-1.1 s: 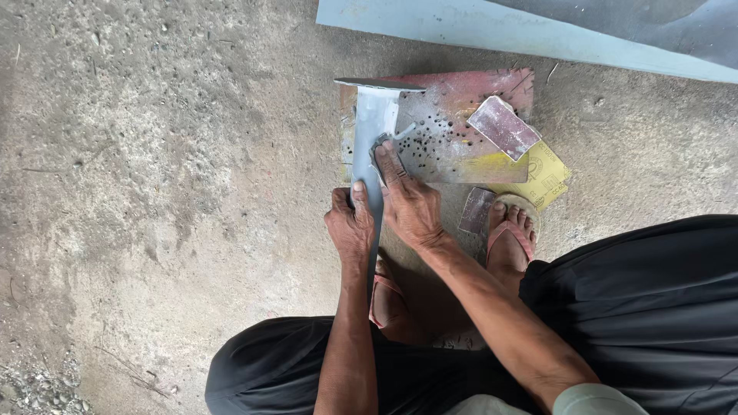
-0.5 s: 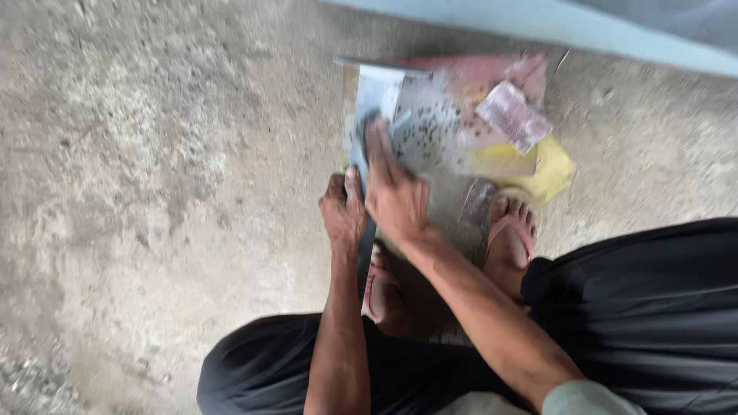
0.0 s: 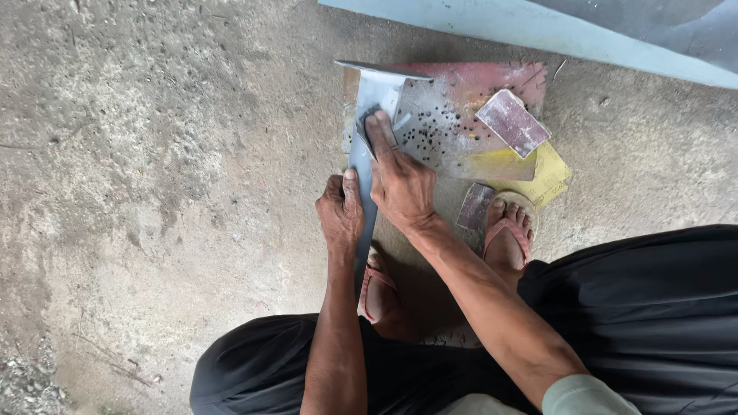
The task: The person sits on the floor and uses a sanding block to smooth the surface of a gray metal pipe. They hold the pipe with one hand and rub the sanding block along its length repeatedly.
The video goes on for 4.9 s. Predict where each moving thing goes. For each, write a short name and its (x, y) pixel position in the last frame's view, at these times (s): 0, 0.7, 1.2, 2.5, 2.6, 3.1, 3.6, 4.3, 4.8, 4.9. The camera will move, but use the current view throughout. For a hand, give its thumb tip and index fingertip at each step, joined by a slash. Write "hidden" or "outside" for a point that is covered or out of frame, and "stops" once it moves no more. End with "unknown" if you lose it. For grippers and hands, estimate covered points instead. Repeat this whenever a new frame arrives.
gray metal pipe with flat end plate: (364, 154) (369, 150) (371, 151) (372, 154) (373, 152) (375, 152) (373, 153) (379, 150) (384, 146) (384, 146)
small gray sanding pad: (369, 124) (383, 152) (391, 122) (401, 92) (402, 93) (404, 88) (393, 120) (416, 88) (424, 79) (423, 84)
left hand: (350, 171)/(353, 190) (357, 172)/(355, 192) (370, 176)/(360, 189) (377, 175)/(360, 184) (377, 175)/(362, 185) (379, 174)/(364, 187) (380, 175)/(362, 182) (386, 169)/(367, 178) (393, 168)/(369, 177) (393, 167)/(371, 179)
right hand: (384, 167)/(379, 129) (388, 180)/(393, 141) (383, 160)/(400, 121) (393, 133)/(410, 100) (394, 125)/(412, 87) (402, 121)/(416, 82) (394, 155)/(408, 107) (402, 112)/(423, 84) (409, 103)/(423, 86) (405, 104)/(419, 88)

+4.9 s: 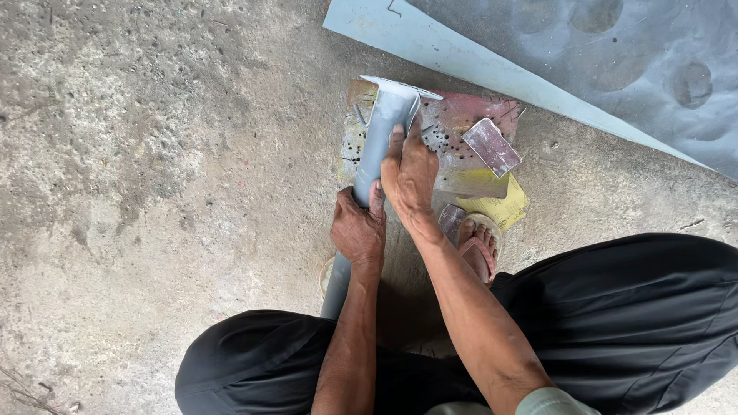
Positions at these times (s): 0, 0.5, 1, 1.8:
gray metal pipe with flat end plate: (371, 164) (365, 166) (365, 170) (357, 169)
small gray sanding pad: (414, 112) (401, 115) (393, 138) (385, 183)
left hand: (379, 183)/(355, 193) (372, 188)/(349, 194) (370, 191)/(346, 198) (351, 185)/(323, 183)
right hand: (398, 127)/(409, 116) (391, 142)/(407, 113) (389, 160)/(405, 125) (393, 206)/(392, 184)

